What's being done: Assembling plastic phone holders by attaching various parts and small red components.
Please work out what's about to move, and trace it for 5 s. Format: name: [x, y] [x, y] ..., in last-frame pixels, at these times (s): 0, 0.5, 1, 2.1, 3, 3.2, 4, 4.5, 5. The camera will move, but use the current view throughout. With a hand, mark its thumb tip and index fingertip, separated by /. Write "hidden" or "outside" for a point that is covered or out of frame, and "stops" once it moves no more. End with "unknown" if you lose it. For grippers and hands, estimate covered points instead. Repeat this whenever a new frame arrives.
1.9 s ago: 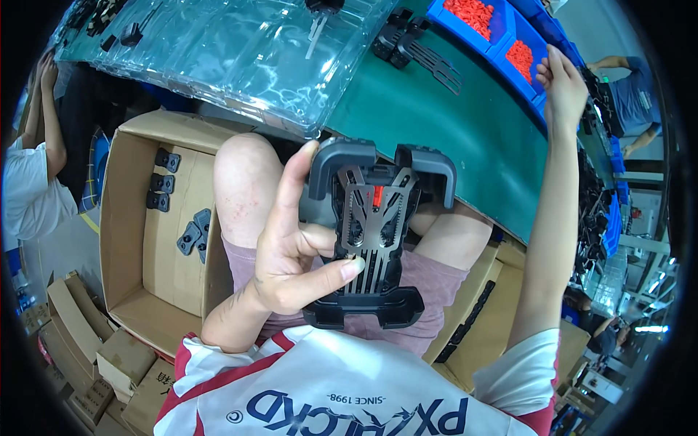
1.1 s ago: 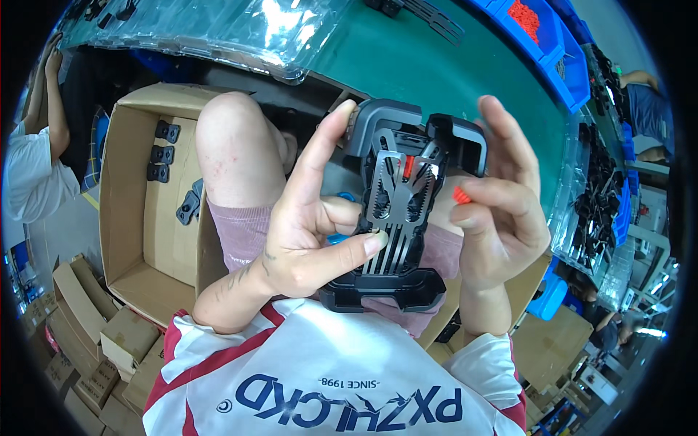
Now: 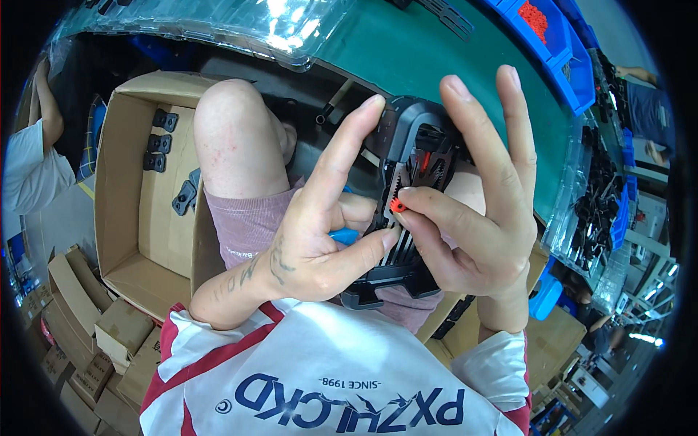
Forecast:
black phone holder assembly: [412, 196] [411, 196] [409, 190] [380, 195] [401, 206] [406, 212] [404, 214] [410, 215] [412, 208]
small red gear: [398, 205] [395, 205] [393, 196] [359, 204] [382, 211] [387, 216] [386, 219] [390, 223] [396, 216]
small red gear: hidden hidden hidden hidden [471, 218] [449, 231] [421, 227] [422, 223] [427, 216]
left hand: [377, 231]/[347, 102] [373, 236]/[361, 109] [378, 222]/[340, 104] [351, 231]/[299, 99] [366, 242]/[332, 105] [380, 242]/[337, 112] [374, 242]/[334, 111] [373, 240]/[336, 108] [373, 242]/[344, 105]
right hand: [399, 205]/[407, 195] [398, 206]/[418, 197] [380, 212]/[417, 189] [551, 5]/[555, 9] [457, 228]/[467, 195] [434, 245]/[451, 212] [411, 243]/[422, 217] [420, 237]/[439, 230] [458, 205]/[459, 185]

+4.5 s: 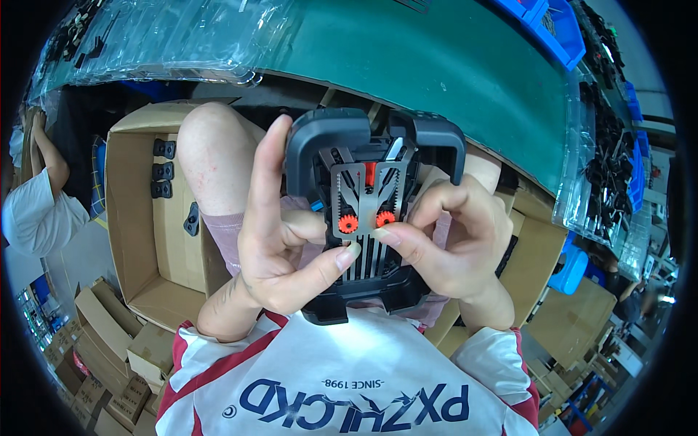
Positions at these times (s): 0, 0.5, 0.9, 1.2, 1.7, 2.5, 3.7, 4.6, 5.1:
black phone holder assembly: [368, 213] [365, 205] [342, 198] [331, 185] [343, 170] [338, 164] [363, 166] stops
small red gear: [348, 223] [348, 217] [327, 208] [315, 193] [327, 170] [321, 163] [348, 171] stops
small red gear: [385, 219] [384, 212] [361, 204] [349, 190] [360, 165] [353, 158] [376, 163] stops
metal coil spring: hidden hidden hidden hidden hidden [458, 161] [362, 205] stops
metal coil spring: hidden hidden hidden hidden hidden [443, 158] [405, 227] [386, 207] [378, 202]
left hand: [338, 243]/[271, 119] [339, 244]/[261, 118] [322, 231]/[242, 123] [316, 220]/[240, 118] [329, 203]/[275, 110] [328, 198]/[295, 116] [339, 203]/[302, 114] [342, 204]/[310, 114] [344, 201]/[307, 109]
right hand: [387, 234]/[404, 225] [426, 194]/[426, 171] [545, 27]/[544, 32] [550, 14]/[549, 18] [600, 36]/[588, 20] [487, 154]/[466, 136] [360, 222]/[360, 199] [380, 221]/[400, 188] [376, 227]/[374, 205]

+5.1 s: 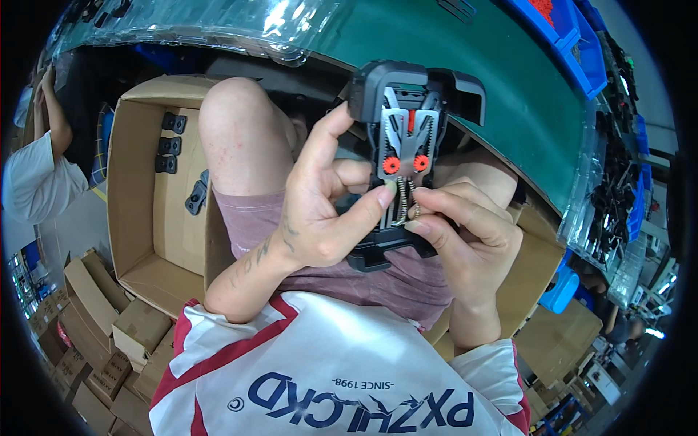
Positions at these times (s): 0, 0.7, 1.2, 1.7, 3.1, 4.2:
black phone holder assembly: [407, 163] [435, 180] [452, 175] [476, 216] [396, 209] [378, 210]
small red gear: [392, 165] [422, 178] [448, 170] [469, 214] hidden hidden
small red gear: [421, 162] [450, 180] [459, 169] [484, 214] hidden hidden
metal coil spring: [401, 199] [431, 211] [440, 208] [473, 241] hidden hidden
metal coil spring: [414, 201] [441, 212] [447, 206] [481, 241] hidden hidden
black plastic cover plate: hidden hidden [475, 295] [464, 284] [470, 245] [387, 202]
left hand: [381, 195]/[357, 97] [407, 218]/[404, 128] [445, 197]/[449, 143] [469, 231]/[468, 179] [387, 224]/[383, 185] [372, 209]/[378, 176]
right hand: [409, 225]/[412, 203] [473, 233]/[491, 206] [468, 286]/[473, 287] [460, 286]/[472, 283] [409, 222]/[460, 175] [389, 222]/[401, 220]

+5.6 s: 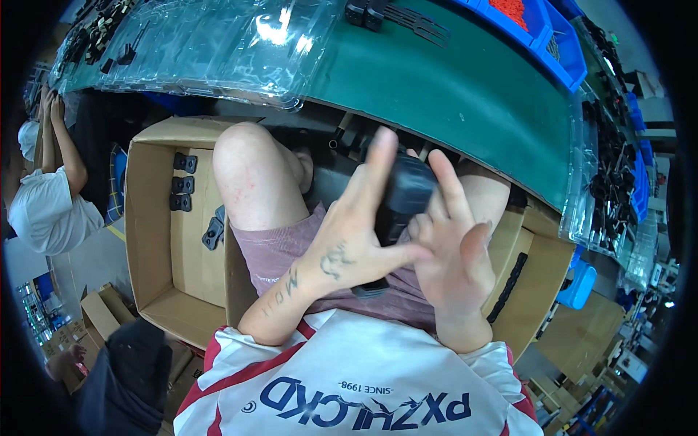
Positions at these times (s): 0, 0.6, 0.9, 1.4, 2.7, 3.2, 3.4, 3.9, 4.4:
black phone holder assembly: [398, 213] [322, 191] [292, 197] [396, 179] hidden hidden hidden hidden hidden
red plastic button: hidden hidden hidden hidden hidden hidden hidden [469, 86] [374, 181]
black plastic holder base: [213, 233] [213, 233] [213, 233] [213, 233] [213, 233] [213, 233] [210, 229] [164, 229] [463, 186]
left hand: [412, 226]/[376, 131] [373, 196]/[328, 116] [330, 192]/[258, 97] [338, 289]/[378, 122] [218, 200]/[216, 196] [231, 238]/[228, 239] [230, 235]/[231, 234] [189, 228]/[196, 217] [334, 177]/[359, 163]
right hand: [458, 214]/[444, 150] [353, 261]/[380, 157] [340, 296]/[390, 179] [452, 224]/[437, 189] outside outside outside [473, 84]/[460, 71] [385, 195]/[383, 185]

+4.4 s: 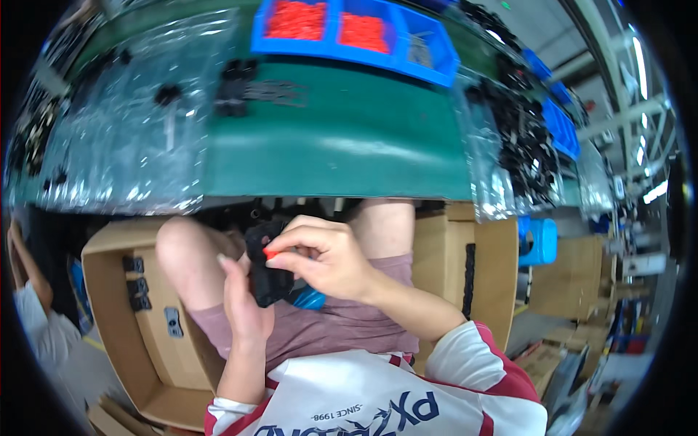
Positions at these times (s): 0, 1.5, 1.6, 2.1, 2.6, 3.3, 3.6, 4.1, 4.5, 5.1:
red plastic button: [269, 252] [314, 233] [314, 233] [305, 239] [305, 237] [221, 263] [178, 270] [219, 270] [251, 260] [265, 260]
black plastic holder base: [268, 264] [297, 268] [296, 266] [277, 276] [273, 278] [168, 306] [115, 327] [164, 317] [195, 311] [211, 309]
black corner clamp with metal rack: hidden [503, 100] [475, 125] [331, 230] [327, 230] [232, 251] [193, 254] [245, 261] [276, 252] [290, 256]
black corner clamp with metal rack: [168, 99] [168, 99] [168, 99] [168, 99] [168, 99] [168, 99] [164, 100] [194, 201] [227, 232] [247, 239]
left hand: [240, 258]/[260, 237] [310, 264]/[309, 231] [306, 264]/[309, 230] [258, 259]/[298, 231] [252, 259]/[297, 230] [224, 280]/[229, 270] [187, 287]/[188, 279] [219, 291]/[222, 285] [247, 286]/[250, 279] [263, 287]/[264, 275]
right hand: [283, 259]/[277, 253] [509, 107]/[505, 91] [480, 134]/[473, 111] [361, 212]/[346, 193] [351, 217]/[342, 195] [241, 248]/[232, 217] [157, 98]/[160, 83] [176, 196]/[169, 179] [215, 231]/[210, 222] [239, 230]/[231, 221]

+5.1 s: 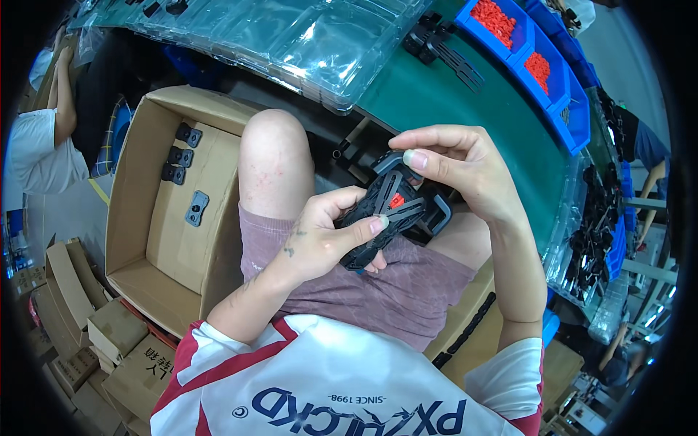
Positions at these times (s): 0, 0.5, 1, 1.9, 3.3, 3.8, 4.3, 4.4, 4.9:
red plastic button: [397, 201] [390, 197] [378, 195] [389, 162] [440, 183] [443, 189] [400, 183] [397, 184] [423, 187]
black plastic holder base: [376, 221] [372, 221] [367, 224] [384, 195] [432, 218] [435, 226] [395, 221] [392, 221] [415, 219]
black corner clamp with metal rack: [426, 211] [422, 204] [409, 189] [419, 147] [475, 171] [476, 176] [434, 167] [431, 168] [461, 170]
black corner clamp with metal rack: [390, 171] [378, 167] [361, 167] [370, 132] [409, 147] [402, 154] [358, 149] [356, 151] [398, 155]
black clamp with slotted metal plate: [438, 48] [438, 48] [438, 48] [476, 200] [423, 251] [428, 263] [389, 263] [386, 263] [404, 262]
left hand: [381, 225]/[382, 214] [374, 211]/[371, 218] [366, 204]/[353, 225] [378, 176]/[378, 195] [409, 249]/[425, 207] [415, 248]/[391, 126] [377, 249]/[344, 127] [373, 250]/[340, 130] [392, 240]/[356, 133]
right hand: [410, 159]/[395, 145] [392, 163]/[379, 145] [387, 112]/[384, 95] [461, 247]/[484, 236] [449, 239]/[472, 180] [438, 238]/[456, 171] [545, 72]/[540, 60] [539, 70]/[534, 62] [530, 137]/[518, 126]

